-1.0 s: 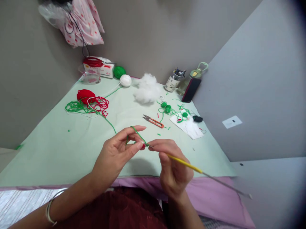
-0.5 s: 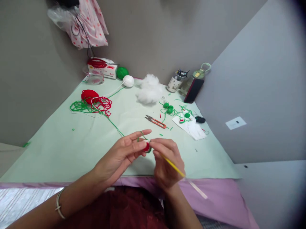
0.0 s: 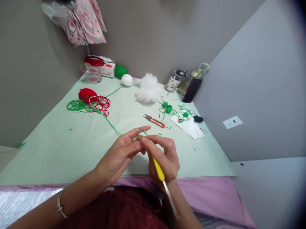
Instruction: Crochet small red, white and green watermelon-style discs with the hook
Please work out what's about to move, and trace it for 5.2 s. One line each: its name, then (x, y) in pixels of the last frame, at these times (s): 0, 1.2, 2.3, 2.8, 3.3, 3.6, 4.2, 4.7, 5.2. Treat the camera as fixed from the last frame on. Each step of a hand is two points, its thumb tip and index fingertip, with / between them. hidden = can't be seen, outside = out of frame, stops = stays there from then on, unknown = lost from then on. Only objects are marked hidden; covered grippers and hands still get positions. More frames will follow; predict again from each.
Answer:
yellow-handled crochet hook: (159, 169) (158, 172) (176, 137) (164, 173) (172, 155) (183, 144) (182, 150) (176, 147) (181, 144)
crocheted watermelon disc: (144, 149) hidden (146, 143) (143, 145) (146, 145) (142, 141) (145, 145) (149, 146) (144, 143)
right hand: (152, 146)/(145, 141) (152, 148)/(145, 143) (165, 137)/(156, 138) (149, 152)/(142, 146) (153, 144)/(147, 141) (164, 141)/(158, 140) (163, 145)/(154, 142) (163, 142)/(155, 142) (165, 140)/(158, 139)

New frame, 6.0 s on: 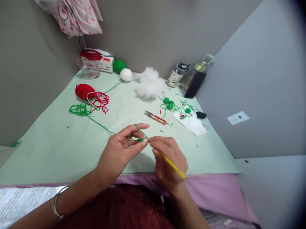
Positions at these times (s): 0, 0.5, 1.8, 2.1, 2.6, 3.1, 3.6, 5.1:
yellow-handled crochet hook: (175, 167) (178, 148) (159, 175) (183, 140) (186, 143) (186, 161) (190, 161) (180, 140)
crocheted watermelon disc: (143, 141) (148, 142) hidden (148, 144) (143, 141) (144, 142) (144, 143) (149, 147)
loose green yarn: (80, 110) (83, 113) (85, 114) (87, 116) (92, 117) (91, 117) (91, 117) (94, 119)
left hand: (152, 142)/(149, 127) (151, 140)/(150, 125) (150, 140)/(149, 127) (149, 137)/(152, 127) (147, 136)/(150, 127) (148, 137)/(148, 127) (149, 137)/(150, 129) (150, 141)/(142, 117)
right hand: (154, 150)/(146, 144) (155, 142)/(149, 139) (152, 149)/(144, 145) (167, 138)/(158, 138) (168, 140)/(160, 139) (167, 147)/(158, 143) (171, 148)/(162, 142) (167, 139)/(159, 140)

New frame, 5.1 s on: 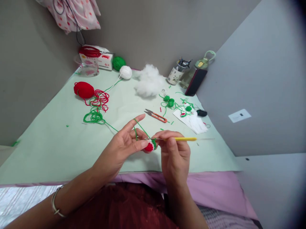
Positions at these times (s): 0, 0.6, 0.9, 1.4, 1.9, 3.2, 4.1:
yellow-handled crochet hook: (183, 139) (162, 175) (187, 141) (188, 140) (182, 134) (166, 167) (184, 135)
crocheted watermelon disc: (150, 146) (149, 144) (149, 143) (144, 141) (148, 145) hidden (147, 143)
left hand: (151, 140)/(143, 115) (151, 139)/(145, 119) (151, 136)/(147, 119) (150, 136)/(150, 122) (149, 138)/(150, 125) (150, 137)/(149, 122) (148, 138)/(150, 125)
right hand: (169, 137)/(161, 139) (152, 149)/(145, 144) (169, 138)/(160, 138) (168, 138)/(161, 137) (171, 134)/(162, 137) (152, 144)/(145, 139) (170, 135)/(160, 136)

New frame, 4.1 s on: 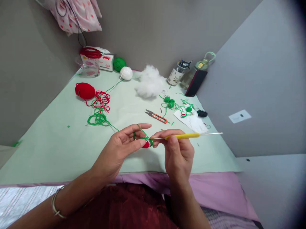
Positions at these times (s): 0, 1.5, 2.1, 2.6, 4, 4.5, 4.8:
yellow-handled crochet hook: (185, 136) (180, 133) (157, 168) (187, 139) (188, 138) (170, 153) (159, 161)
crocheted watermelon disc: (147, 143) (144, 148) (142, 143) (140, 138) (135, 140) (134, 146) (140, 148)
loose green yarn: (98, 119) (106, 123) (106, 122) (108, 122) (115, 126) stops
left hand: (149, 139)/(150, 126) (152, 144)/(156, 130) (149, 136)/(149, 123) (148, 134)/(149, 122) (148, 132)/(149, 123) (146, 131)/(147, 120) (149, 134)/(146, 117)
right hand: (170, 135)/(161, 136) (171, 132)/(163, 137) (154, 144)/(147, 141) (165, 136)/(157, 134) (164, 133)/(157, 132) (155, 138)/(149, 133) (151, 139)/(145, 133)

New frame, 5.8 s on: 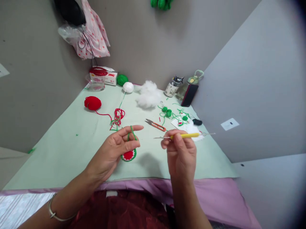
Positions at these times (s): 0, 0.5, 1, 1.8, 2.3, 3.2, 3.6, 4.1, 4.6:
yellow-handled crochet hook: (186, 135) (176, 142) (178, 143) (181, 143) (158, 169) (141, 80) (148, 91) (131, 72) (140, 81)
crocheted watermelon disc: (129, 154) (133, 154) (135, 154) (136, 154) (140, 158) (108, 85) (120, 92) (100, 75) (111, 84)
orange thread snips: (156, 125) (156, 125) (156, 125) (156, 125) (156, 125) (155, 121) (141, 99) (145, 109) (125, 110)
loose green yarn: (115, 124) (115, 124) (115, 124) (115, 124) (115, 124) (119, 114) (126, 120) (129, 122) (126, 126)
left hand: (142, 140)/(141, 128) (145, 142)/(141, 133) (147, 143)/(144, 131) (148, 140)/(146, 127) (151, 141)/(149, 129) (114, 67)/(119, 65) (123, 78)/(130, 75) (107, 59)/(106, 51) (118, 68)/(116, 62)
right hand: (175, 133)/(170, 136) (161, 140)/(155, 142) (162, 141)/(156, 142) (164, 141)/(158, 141) (148, 148)/(144, 141) (157, 121)/(155, 125) (135, 102)/(130, 108) (145, 110)/(140, 113) (124, 112)/(123, 115)

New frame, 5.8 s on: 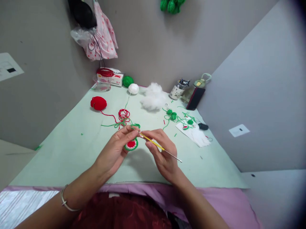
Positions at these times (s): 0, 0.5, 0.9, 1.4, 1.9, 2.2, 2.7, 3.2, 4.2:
yellow-handled crochet hook: (153, 142) (165, 149) (170, 138) (189, 157) (181, 160) (168, 175) (163, 169) (161, 171) (167, 182)
crocheted watermelon disc: (131, 144) (148, 153) (153, 159) (146, 147) (145, 147) (144, 146) (145, 146) (144, 148) (148, 154)
orange thread snips: (135, 125) (146, 138) stops
left hand: (139, 130)/(138, 129) (150, 151)/(150, 137) (156, 157)/(157, 150) (148, 146)/(147, 141) (147, 145)/(146, 141) (146, 145)/(142, 139) (144, 141)/(146, 140) (145, 143)/(146, 140) (145, 143)/(144, 134)
right hand: (146, 143)/(142, 130) (154, 143)/(152, 141) (163, 134)/(159, 133) (179, 146)/(170, 142) (167, 155)/(158, 151) (155, 162)/(147, 156) (151, 156)/(146, 149) (148, 155)/(143, 148) (153, 160)/(149, 156)

